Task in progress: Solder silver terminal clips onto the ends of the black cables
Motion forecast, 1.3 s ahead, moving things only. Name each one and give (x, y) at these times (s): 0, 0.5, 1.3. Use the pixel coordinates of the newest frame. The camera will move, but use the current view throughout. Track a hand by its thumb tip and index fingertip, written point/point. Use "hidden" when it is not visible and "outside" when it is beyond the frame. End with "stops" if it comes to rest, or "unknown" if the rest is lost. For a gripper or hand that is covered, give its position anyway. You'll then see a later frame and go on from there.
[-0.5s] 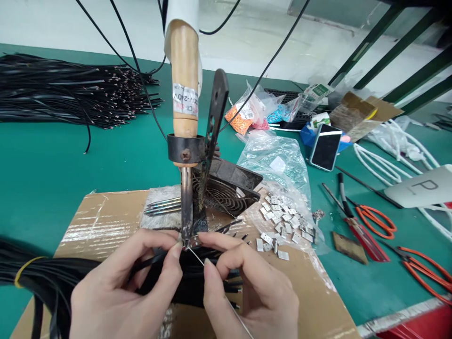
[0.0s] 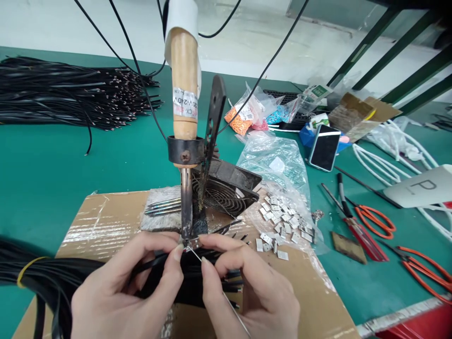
thin silver solder wire: (202, 262) (201, 261) (290, 263)
silver terminal clip: (193, 243) (192, 244) (193, 254)
right hand: (208, 259)/(209, 288) (207, 260)/(207, 286) (291, 250)/(267, 247)

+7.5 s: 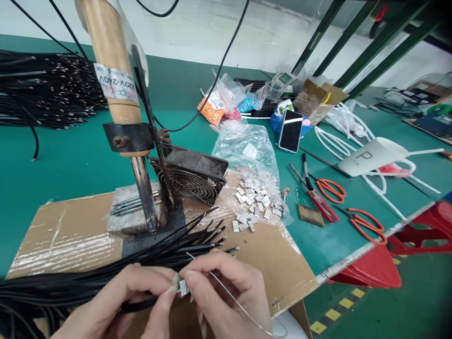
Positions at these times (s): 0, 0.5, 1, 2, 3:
thin silver solder wire: (225, 289) (199, 265) (178, 256) (176, 253) (169, 248)
silver terminal clip: (184, 287) (172, 260) (163, 236) stops
right hand: (180, 275)/(177, 283) (206, 254)/(201, 278) (180, 256)/(182, 275) (181, 253)/(176, 271) (178, 246)/(173, 267)

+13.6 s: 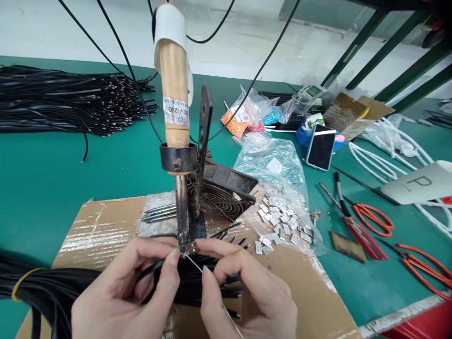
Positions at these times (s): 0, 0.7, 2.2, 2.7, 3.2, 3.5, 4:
thin silver solder wire: (201, 270) (199, 268) (270, 273) (207, 282) (205, 275) (206, 277) (209, 284)
silver terminal clip: (189, 248) (190, 251) hidden (190, 260) (189, 251) (190, 252) (193, 258)
right hand: (209, 269)/(207, 291) (210, 264)/(206, 287) (270, 264)/(253, 256) (216, 284)/(216, 307) (217, 277)/(212, 299) (216, 279)/(213, 302) (219, 282)/(217, 307)

